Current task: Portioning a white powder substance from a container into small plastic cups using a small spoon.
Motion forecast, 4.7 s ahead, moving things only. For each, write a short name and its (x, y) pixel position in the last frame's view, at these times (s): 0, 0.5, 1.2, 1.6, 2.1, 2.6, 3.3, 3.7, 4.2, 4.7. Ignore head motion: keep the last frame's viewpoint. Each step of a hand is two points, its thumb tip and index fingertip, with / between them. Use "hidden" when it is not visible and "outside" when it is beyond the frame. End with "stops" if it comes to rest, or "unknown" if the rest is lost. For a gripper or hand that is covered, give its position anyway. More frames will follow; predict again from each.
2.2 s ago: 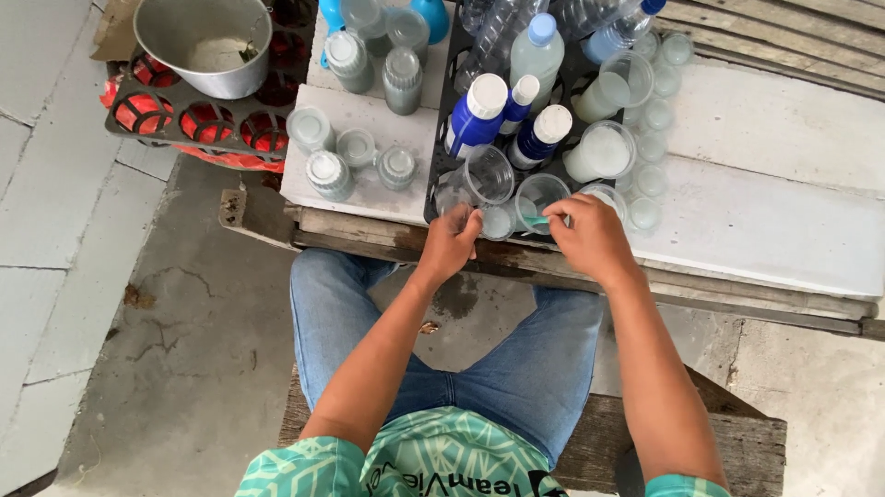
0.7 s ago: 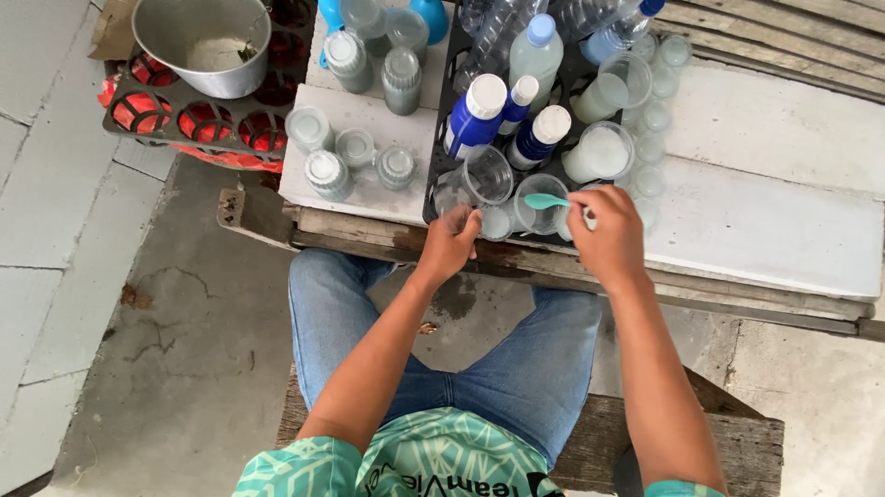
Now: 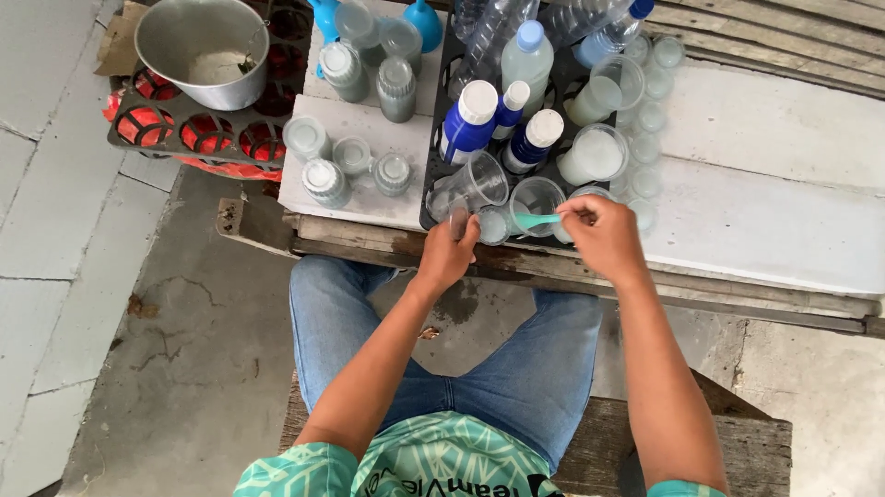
small turquoise plastic spoon: (543, 220) (552, 218) (567, 203) (531, 212) (542, 217) (542, 222) (533, 211) (535, 221) (561, 218) (542, 218)
right hand: (564, 221)/(556, 214) (598, 218)/(590, 207) (603, 206)/(598, 200) (550, 215)/(543, 209) (574, 218)/(564, 209) (587, 221)/(579, 210) (553, 215)/(543, 212) (553, 221)/(545, 216) (606, 219)/(603, 208) (585, 218)/(578, 210)

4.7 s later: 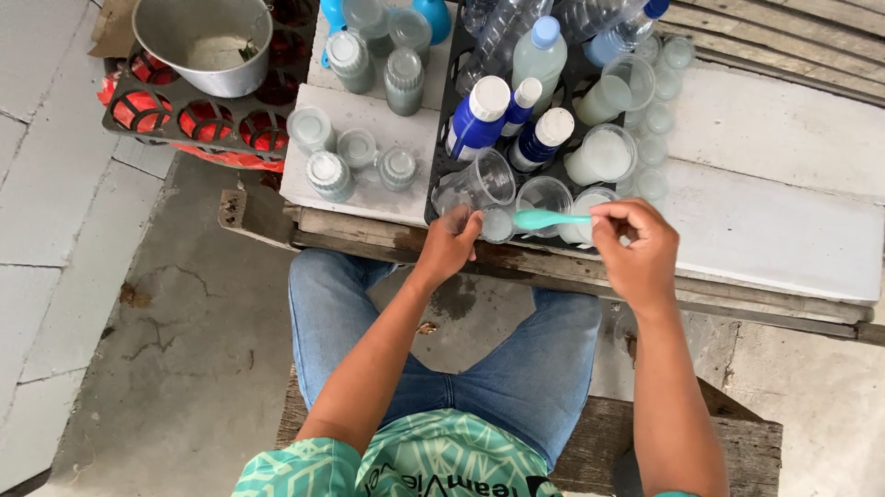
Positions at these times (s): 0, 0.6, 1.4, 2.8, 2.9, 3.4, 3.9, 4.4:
small turquoise plastic spoon: (553, 218) (538, 223) (546, 221) (533, 216) (535, 223) (561, 216) (554, 217) (568, 201)
right hand: (597, 220)/(590, 212) (551, 222)/(544, 218) (590, 225)/(584, 213) (545, 217)/(539, 215) (547, 216)/(539, 214) (601, 218)/(597, 209) (598, 218)/(596, 209) (607, 207)/(600, 199)

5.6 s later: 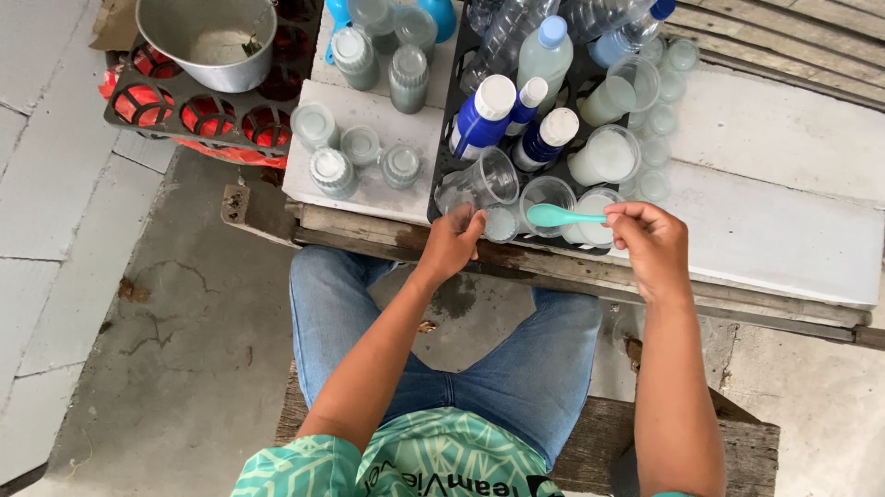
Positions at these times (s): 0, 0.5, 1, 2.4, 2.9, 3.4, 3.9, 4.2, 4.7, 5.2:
small turquoise plastic spoon: (567, 217) (555, 209) (541, 210) (547, 216) (576, 208) (547, 203) (541, 220) (558, 215) (552, 221) (562, 204)
right hand: (609, 220)/(606, 209) (595, 213)/(590, 203) (559, 216)/(548, 212) (583, 223)/(576, 212) (615, 216)/(609, 206) (568, 207)/(559, 201) (554, 221)/(548, 215) (596, 213)/(589, 205) (593, 224)/(589, 215) (592, 211)/(584, 200)

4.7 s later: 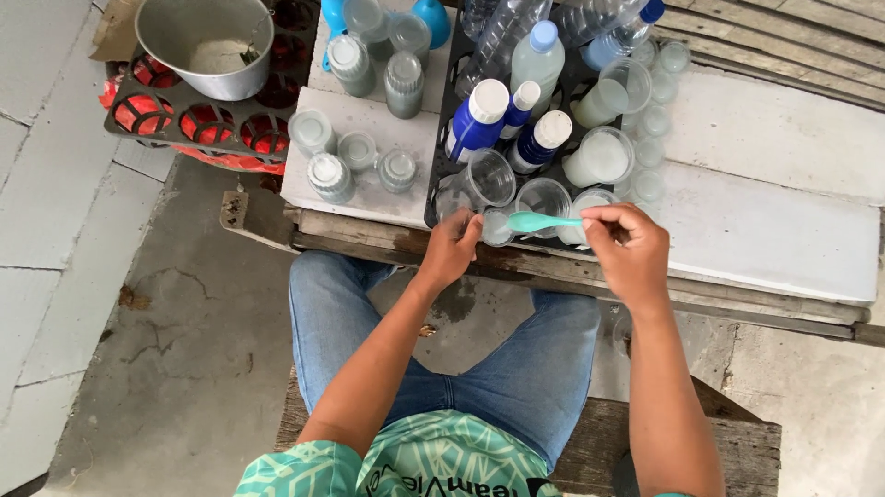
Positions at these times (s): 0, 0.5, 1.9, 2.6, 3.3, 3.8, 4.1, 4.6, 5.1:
small turquoise plastic spoon: (546, 221) (556, 204) (549, 223) (537, 221) (566, 218) (541, 224) (565, 206) (537, 225) (562, 217)
right hand: (587, 223)/(583, 214) (586, 210)/(578, 200) (592, 223)/(586, 213) (553, 221)/(545, 219) (608, 222)/(605, 212) (578, 227)/(573, 217) (604, 213)/(597, 203) (551, 224)/(544, 220) (603, 218)/(598, 208)

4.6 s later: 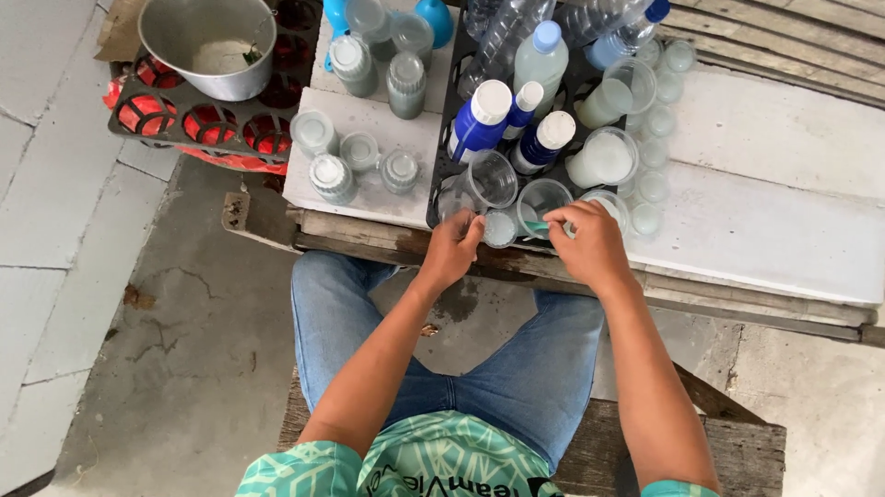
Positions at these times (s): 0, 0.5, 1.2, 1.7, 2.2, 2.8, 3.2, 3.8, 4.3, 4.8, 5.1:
small turquoise plastic spoon: (539, 226) (565, 218) (568, 203) (537, 225) (565, 219) (566, 204) (535, 214) (552, 218) (542, 218) (545, 204) (533, 222)
right hand: (553, 225)/(546, 221) (606, 219)/(601, 209) (609, 209)/(602, 199) (551, 222)/(542, 218) (610, 220)/(605, 211) (605, 211)/(598, 203) (554, 215)/(542, 211) (588, 222)/(580, 212) (582, 222)/(576, 212) (569, 208)/(559, 204) (550, 221)/(540, 218)

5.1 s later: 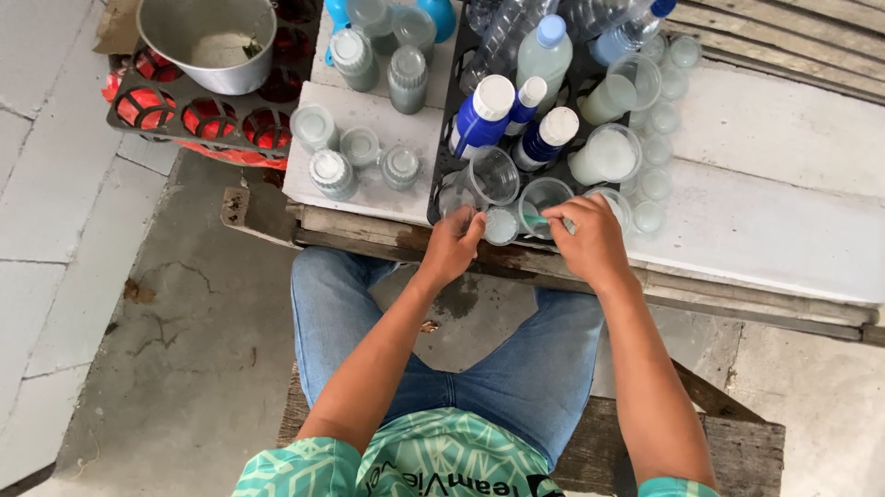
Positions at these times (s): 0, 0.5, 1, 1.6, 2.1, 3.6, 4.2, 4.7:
small turquoise plastic spoon: (536, 220) (559, 215) (562, 210) (568, 198) (537, 218) (537, 208) (564, 215) (549, 212)
right hand: (554, 219)/(543, 215) (599, 217)/(590, 205) (609, 212)/(602, 200) (606, 199)/(597, 190) (547, 215)/(540, 212) (555, 210)/(544, 206) (606, 212)/(600, 201) (588, 218)/(584, 206)

